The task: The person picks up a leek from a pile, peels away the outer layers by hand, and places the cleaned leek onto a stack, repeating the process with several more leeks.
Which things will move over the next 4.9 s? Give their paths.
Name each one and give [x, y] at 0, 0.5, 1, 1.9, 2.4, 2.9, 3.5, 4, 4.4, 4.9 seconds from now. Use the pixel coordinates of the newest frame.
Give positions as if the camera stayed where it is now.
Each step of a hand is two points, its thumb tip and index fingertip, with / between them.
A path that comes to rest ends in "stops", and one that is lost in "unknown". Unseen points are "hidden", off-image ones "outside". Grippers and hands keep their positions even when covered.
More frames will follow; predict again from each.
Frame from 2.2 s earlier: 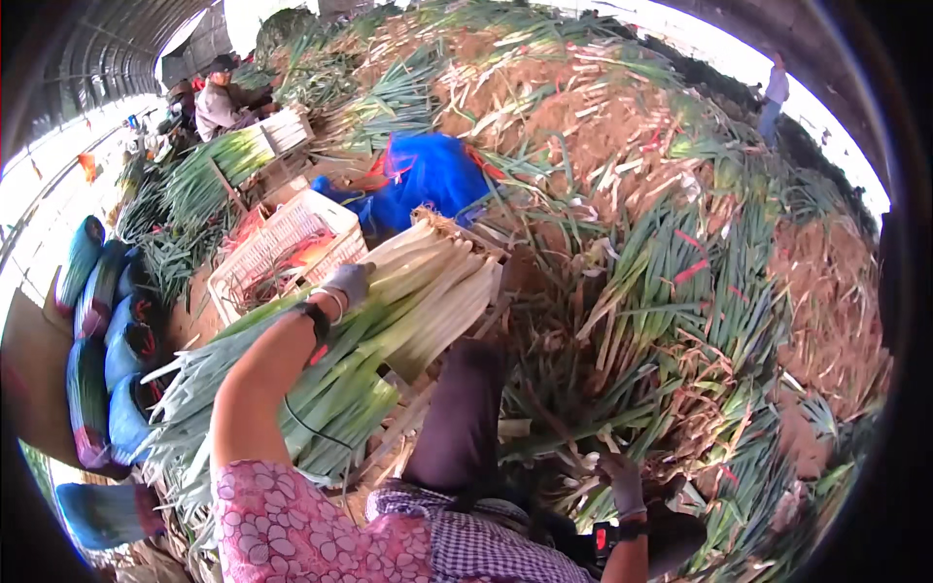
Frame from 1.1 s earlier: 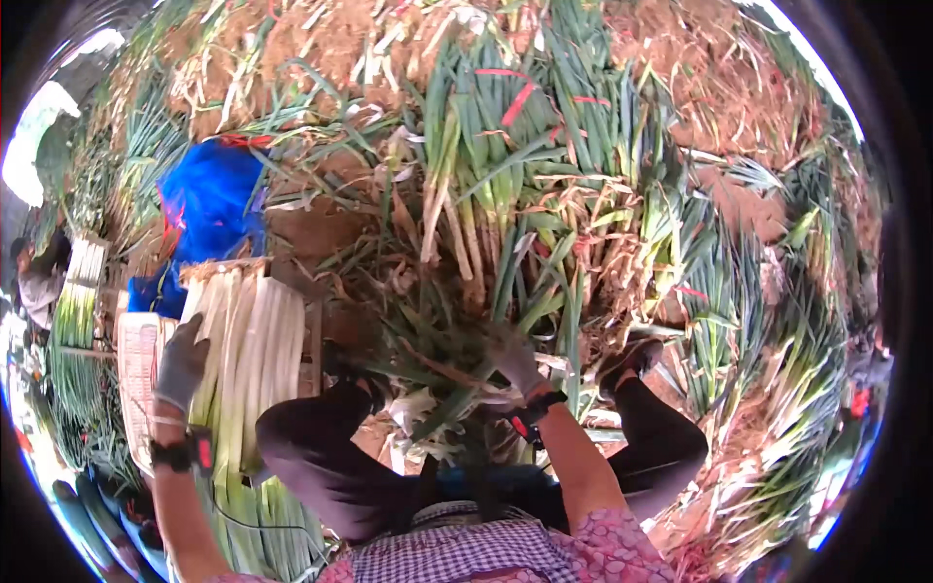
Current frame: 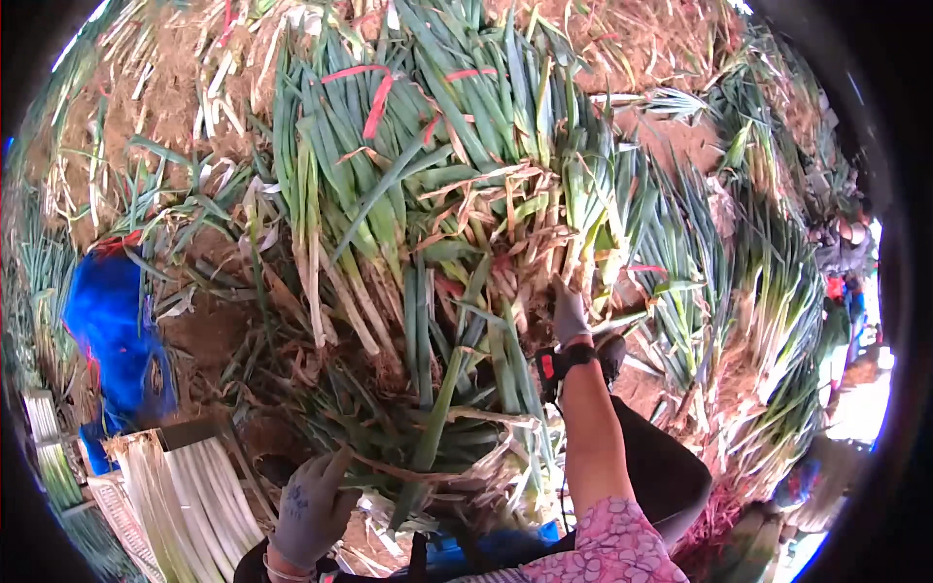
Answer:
thick leek: [580, 226] [585, 223] [573, 338] [260, 488] [266, 505] [245, 485] [215, 505] [230, 513] [248, 465] [190, 457]
left hand: [351, 493]/[342, 454] [366, 479]/[358, 441] [409, 473]/[401, 436] [288, 435]/[299, 413] [225, 439]/[231, 413] [228, 428]/[238, 410] [186, 467]/[189, 435] [207, 515]/[183, 438] [212, 443]/[187, 403] [150, 449]/[145, 417]
right hand: [540, 288]/[540, 286] [532, 269]/[529, 265] [506, 367]/[490, 374] [376, 516]/[365, 498] [341, 497]/[337, 485] [334, 489]/[328, 484] [276, 507]/[264, 475] [279, 512]/[252, 472] [305, 522]/[307, 516] [362, 518]/[357, 485]

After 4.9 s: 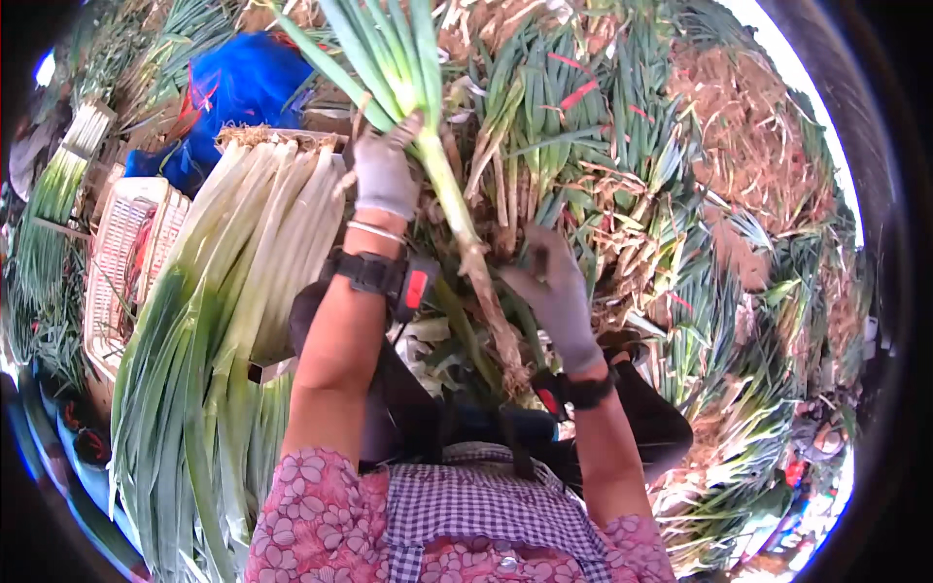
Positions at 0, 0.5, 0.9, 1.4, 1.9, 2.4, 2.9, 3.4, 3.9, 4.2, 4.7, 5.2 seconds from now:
thick leek: [429, 146] [480, 167] [487, 164] [521, 181] [462, 155] [384, 132] [424, 145] [429, 153] [447, 168] [401, 140] [378, 145] [391, 131]
left hand: [416, 111]/[417, 99] [472, 146]/[442, 105] [488, 150]/[468, 107] [512, 173]/[525, 164] [469, 137]/[464, 127] [358, 105]/[379, 101] [411, 109]/[431, 107] [412, 107]/[434, 105] [428, 123]/[472, 136] [370, 99]/[397, 88] [338, 97]/[350, 92] [342, 94]/[354, 89]
right hand: [512, 274]/[531, 245] [478, 203]/[496, 190] [495, 187]/[506, 163] [528, 219]/[526, 198] [507, 251]/[509, 251] [556, 276]/[561, 261] [454, 192]/[462, 187] [457, 186]/[468, 188] [454, 330]/[452, 327] [518, 390]/[520, 387] [557, 380]/[546, 391] [522, 282]/[538, 258]

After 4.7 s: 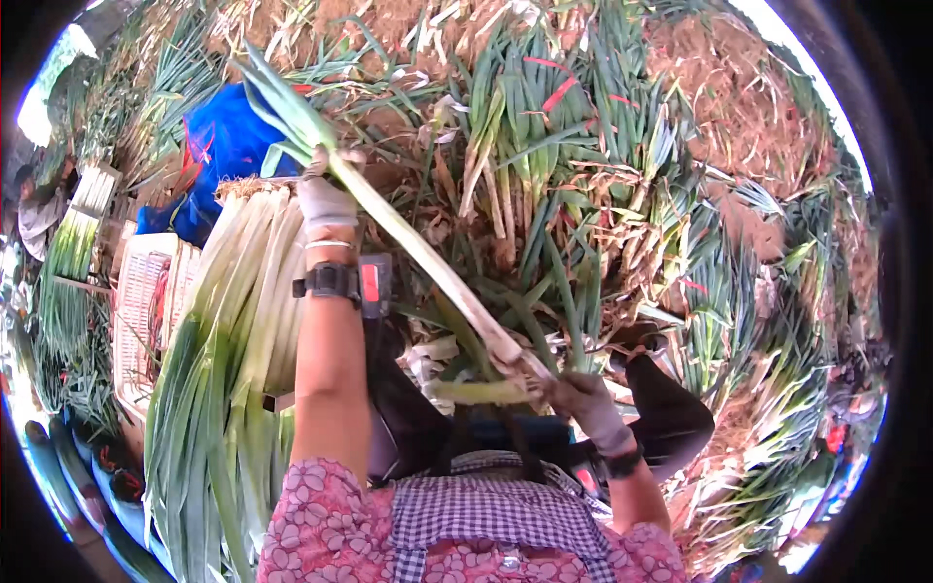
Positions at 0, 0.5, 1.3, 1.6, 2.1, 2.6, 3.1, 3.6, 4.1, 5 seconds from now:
thick leek: [354, 182] [355, 171] [393, 174] [403, 179] [357, 180] [330, 171] [306, 185] [367, 171] [428, 180] [601, 248]
left hand: [309, 145]/[320, 138] [311, 142]/[322, 135] [371, 147]/[383, 142] [374, 147]/[389, 138] [316, 150]/[328, 140] [281, 149]/[296, 136] [251, 171]/[271, 161] [330, 157]/[331, 148] [383, 160]/[382, 156] [568, 290]/[560, 251]
right hand: [555, 382]/[546, 394] [501, 292]/[512, 267] [523, 290]/[534, 280] [471, 243]/[471, 230] [571, 305]/[566, 308] [586, 339]/[591, 328] [673, 289]/[668, 286] [591, 235]/[580, 221] [610, 266]/[614, 234] [699, 204]/[681, 182]

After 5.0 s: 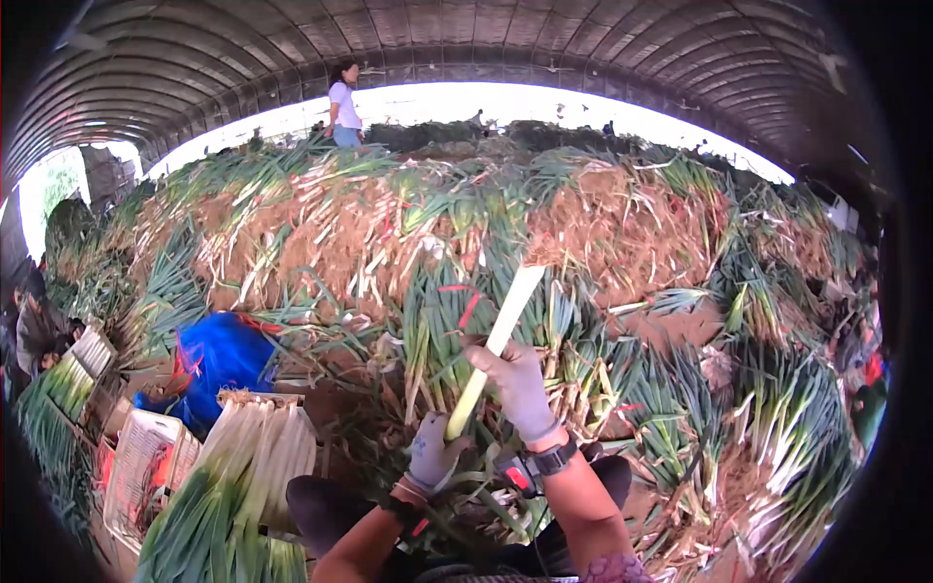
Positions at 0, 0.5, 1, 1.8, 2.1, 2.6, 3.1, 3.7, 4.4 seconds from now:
thick leek: [466, 405] [338, 191] [196, 487] [208, 474] hidden hidden hidden hidden hidden
slender leek: hidden hidden hidden hidden [438, 390] [438, 390] [437, 399] [414, 405] [375, 398]
left hand: [468, 443]/[452, 419] [339, 235]/[305, 218] [207, 500]/[197, 492] [206, 499]/[198, 478] [355, 425]/[356, 408] [381, 442]/[383, 425] [408, 423]/[407, 417] [401, 394]/[417, 389] [350, 375]/[369, 379]
right hand: [472, 352]/[467, 347] [462, 446]/[455, 446] [413, 489]/[410, 489] [367, 509]/[363, 505] [439, 471]/[437, 467] [415, 436]/[429, 419] [447, 448]/[445, 453] [417, 443]/[417, 435] [478, 531]/[491, 521]

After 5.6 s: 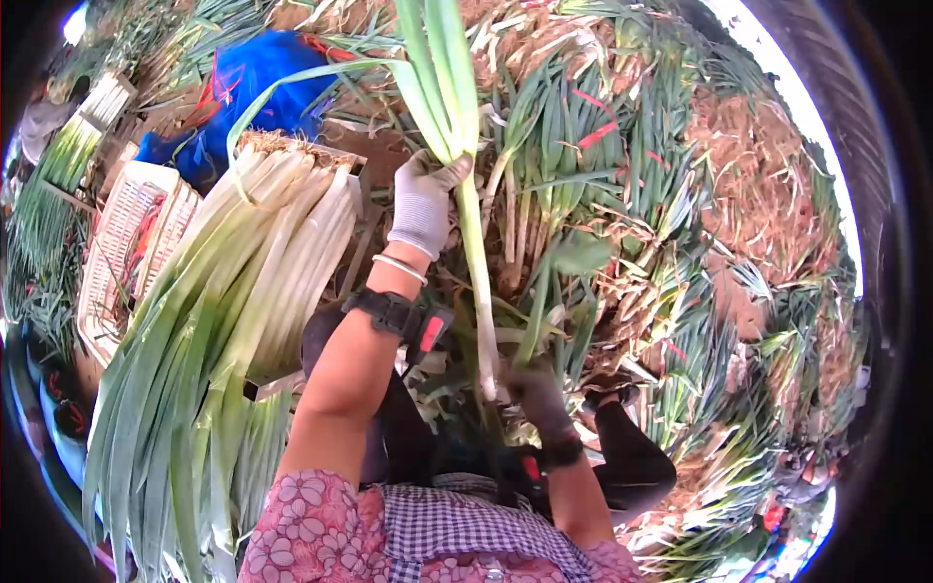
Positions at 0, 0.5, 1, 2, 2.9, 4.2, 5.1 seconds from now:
slender leek: [465, 187] [494, 201] [465, 182] [425, 194] [429, 180] [477, 181] [481, 208]
leek with dry brown skin: hidden hidden hidden hidden [680, 269] [683, 272] [596, 239]
left hand: [472, 160]/[468, 155] [507, 181]/[512, 176] [466, 150]/[488, 152] [427, 151]/[429, 155] [454, 159]/[457, 153] [505, 184]/[513, 180] [535, 200]/[538, 218]
right hand: [516, 372]/[514, 364] [500, 263]/[507, 261] [486, 392]/[495, 388] [531, 438]/[519, 439] [567, 424]/[564, 399] [605, 286]/[595, 283] [526, 331]/[523, 305]

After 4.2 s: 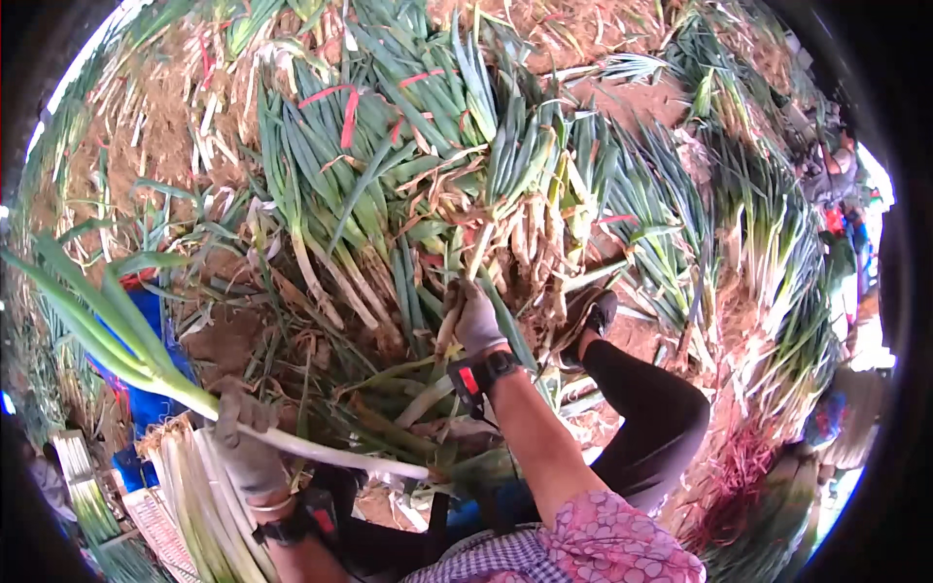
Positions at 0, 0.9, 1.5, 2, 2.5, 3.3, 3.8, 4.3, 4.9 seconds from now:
slender leek: [219, 411] [243, 434] [197, 461] [222, 442] [229, 423] [236, 441] [241, 432] [234, 432] [228, 436]
leek with dry brown skin: [491, 226] [211, 562] [218, 556] [262, 575] [269, 531] [206, 560] [189, 547] [213, 568] [236, 576]
left hand: [227, 400]/[230, 385] [239, 413]/[268, 402] [198, 437]/[199, 419] [238, 425]/[239, 405] [247, 400]/[247, 386] [230, 422]/[242, 405] [249, 419]/[243, 402] [257, 426]/[257, 415] [243, 422]/[249, 408]
right hand: [460, 277]/[448, 283] [377, 467]/[362, 437] [411, 473]/[400, 452] [281, 461]/[282, 429] [294, 436]/[307, 416] [328, 447]/[323, 426] [291, 434]/[308, 427] [295, 439]/[290, 420] [266, 444]/[250, 423]

